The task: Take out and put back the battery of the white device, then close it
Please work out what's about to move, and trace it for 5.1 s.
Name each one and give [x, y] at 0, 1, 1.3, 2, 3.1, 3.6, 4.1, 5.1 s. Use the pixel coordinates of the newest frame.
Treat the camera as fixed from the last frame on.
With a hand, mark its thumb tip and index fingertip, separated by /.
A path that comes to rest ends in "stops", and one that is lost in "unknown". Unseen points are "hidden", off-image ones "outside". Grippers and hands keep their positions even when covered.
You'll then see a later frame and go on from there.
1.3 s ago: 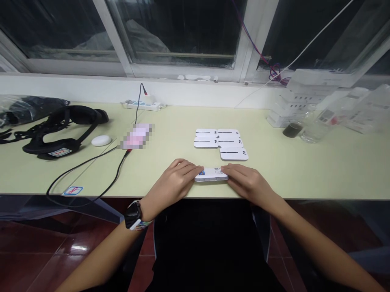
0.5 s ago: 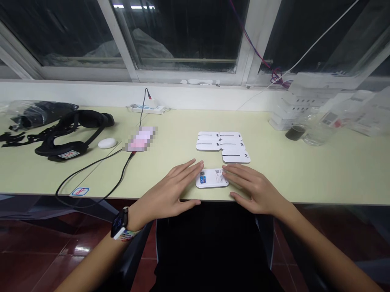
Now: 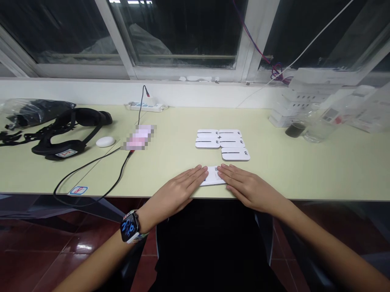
white device with black stripe: [212, 176] [207, 172] [212, 161] [212, 123] [218, 131] [211, 133] stops
white device with black stripe: [207, 144] [207, 144] [207, 144] [207, 144] [208, 155] [209, 159] [209, 159] [203, 174]
white device with black stripe: [207, 134] [207, 134] [207, 134] [207, 134] [213, 143] [209, 145] stops
left hand: [187, 192]/[212, 174] [205, 183]/[211, 161] [206, 171]/[215, 160] [210, 128]/[213, 125] [212, 142]/[215, 136] [211, 143]/[215, 138] [210, 143]/[215, 138] [202, 183]/[210, 164]
right hand: [228, 188]/[213, 174] [216, 164]/[213, 164] [235, 158]/[230, 160] [233, 155]/[229, 150] [224, 139]/[224, 133] [225, 141]/[224, 135] [224, 142]/[223, 135] [217, 175]/[206, 170]

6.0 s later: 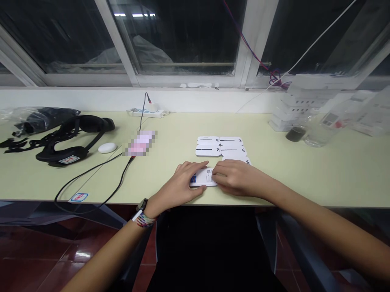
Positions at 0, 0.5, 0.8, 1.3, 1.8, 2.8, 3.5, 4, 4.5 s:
white back cover with blue sticker: [205, 176] [205, 177] [206, 178] [205, 178] [206, 179] [222, 151] [238, 150] stops
left hand: [204, 186]/[211, 163] [203, 187]/[210, 153] [201, 188]/[213, 154] [202, 189]/[213, 155] [203, 190]/[212, 156] [208, 187]/[208, 149] [197, 187]/[200, 154] [196, 185]/[198, 153] [196, 185]/[195, 152]
right hand: [219, 179]/[219, 184] [219, 182]/[222, 185] [217, 181]/[219, 185] [216, 180]/[216, 186] [214, 189]/[208, 172] [234, 151]/[232, 154] [242, 155]/[239, 149] [209, 178]/[207, 183] [195, 181]/[199, 177]

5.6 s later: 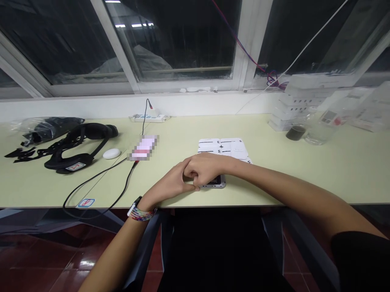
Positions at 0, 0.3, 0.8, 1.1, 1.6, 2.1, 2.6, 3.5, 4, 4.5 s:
black rectangular battery: [211, 180] [211, 180] [211, 171] [224, 170] [233, 173] [233, 174] [233, 174] [231, 175] [218, 169] [210, 175]
right hand: [198, 183]/[201, 177] [196, 184]/[200, 178] [203, 175]/[206, 170] [229, 174]/[226, 161] [242, 179]/[241, 167] [242, 179]/[240, 167] [242, 179]/[240, 167] [240, 181]/[237, 168] [218, 174]/[211, 155] [202, 184]/[201, 179]

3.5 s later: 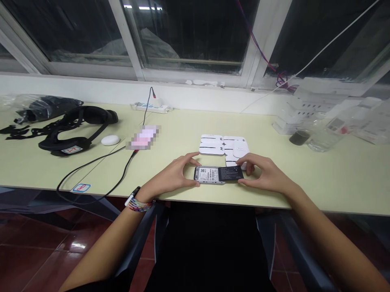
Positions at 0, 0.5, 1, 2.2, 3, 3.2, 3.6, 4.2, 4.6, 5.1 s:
white back cover with blue sticker: [240, 149] [240, 149] [240, 149] [221, 150] [209, 172] [210, 173] [210, 174] [211, 174] [210, 173] [213, 171]
black rectangular battery: [231, 174] [219, 166] [210, 172] [210, 174] hidden hidden hidden hidden hidden hidden
left hand: [199, 183]/[202, 153] [200, 183]/[202, 153] [202, 183]/[203, 153] [201, 183]/[204, 167] [200, 184]/[206, 162] [200, 183]/[207, 167] [199, 183]/[206, 168] [201, 183]/[208, 170] [201, 181]/[208, 171] [197, 175]/[210, 167]
right hand: [240, 180]/[238, 167] [219, 171]/[214, 151] [202, 180]/[201, 175] [234, 149]/[226, 149] [220, 170]/[214, 166] [220, 171]/[216, 168] [222, 183]/[217, 173] [222, 182]/[216, 174] [223, 181]/[217, 175] [227, 178]/[217, 170]

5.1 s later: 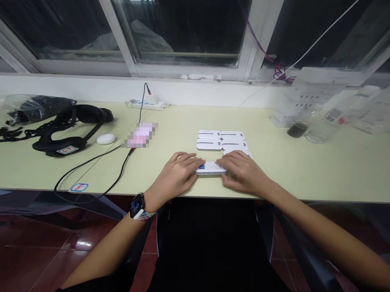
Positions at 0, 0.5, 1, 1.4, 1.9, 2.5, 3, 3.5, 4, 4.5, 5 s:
white device with black stripe: [209, 135] [209, 135] [209, 135] [209, 135] [209, 135] [209, 135] [209, 135] [209, 135] [211, 139] [212, 145] [212, 146]
white device with black stripe: [211, 168] [211, 167] [210, 169] [209, 169] [205, 167] [205, 163] [209, 122] [208, 127] [211, 130] [213, 134] [213, 134]
white device with black stripe: [209, 145] [209, 145] [209, 145] [209, 145] [209, 145] [209, 145] [209, 145] [209, 145] [210, 149] [210, 155] [210, 156]
left hand: [195, 171]/[208, 163] [197, 169]/[207, 162] [195, 170]/[207, 164] [198, 174]/[210, 166] [201, 169]/[202, 157] [199, 172]/[211, 157] [211, 127]/[215, 122] [212, 127]/[215, 125] [213, 137]/[217, 132] [214, 143]/[219, 138] [215, 143]/[219, 140]
right hand: [224, 172]/[214, 165] [225, 167]/[216, 167] [224, 168]/[215, 169] [222, 170]/[213, 171] [216, 175]/[210, 160] [219, 173]/[214, 161] [232, 146]/[228, 140] [226, 143]/[224, 136] stops

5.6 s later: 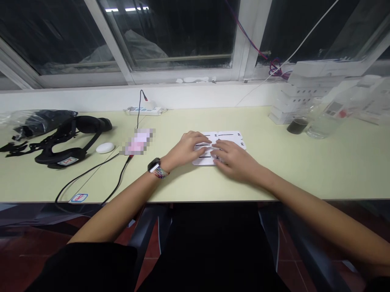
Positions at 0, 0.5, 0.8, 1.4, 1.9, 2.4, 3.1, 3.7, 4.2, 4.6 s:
white device with black stripe: [205, 160] [198, 177] [200, 171] [200, 173] [199, 174] [200, 175] [200, 174] [199, 175] [199, 178] [201, 178]
white back cover with blue sticker: hidden [197, 179] [200, 170] [199, 172] [197, 173] [200, 174] [231, 146] stops
left hand: [207, 149]/[214, 145] [200, 182]/[211, 162] [200, 179]/[206, 161] [199, 181]/[208, 150] [197, 184]/[210, 155] [198, 184]/[209, 153] [203, 184]/[206, 149] [195, 184]/[198, 150] [194, 185]/[196, 149] [194, 185]/[195, 149]
right hand: [216, 159]/[211, 156] [210, 174]/[204, 171] [213, 174]/[206, 165] [215, 172]/[219, 177] [210, 176]/[213, 181] [209, 184]/[203, 167] [244, 142]/[239, 146] [220, 167]/[217, 170] [194, 175]/[195, 179] [194, 176]/[195, 177]

